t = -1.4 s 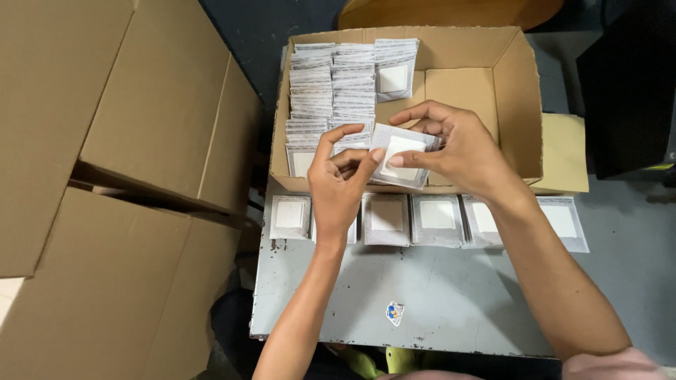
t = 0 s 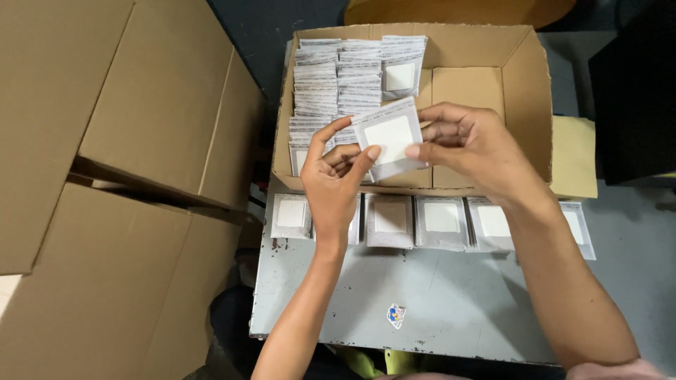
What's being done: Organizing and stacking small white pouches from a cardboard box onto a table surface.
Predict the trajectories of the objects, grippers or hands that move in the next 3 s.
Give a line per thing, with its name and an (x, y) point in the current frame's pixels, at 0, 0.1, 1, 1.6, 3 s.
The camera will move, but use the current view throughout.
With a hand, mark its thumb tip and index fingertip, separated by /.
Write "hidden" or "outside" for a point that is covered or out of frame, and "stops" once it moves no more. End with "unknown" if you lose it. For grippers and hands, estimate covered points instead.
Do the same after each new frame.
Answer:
small white pouches: (389, 139) (385, 135) (377, 154) (331, 218) (324, 231)
left hand: (379, 148)/(349, 120) (374, 145)/(342, 119) (365, 153)/(328, 116) (312, 207)/(290, 181) (302, 228)/(302, 213)
right hand: (409, 155)/(404, 123) (410, 164)/(406, 129) (399, 159)/(403, 135) (360, 218)/(353, 186) (339, 256)/(328, 233)

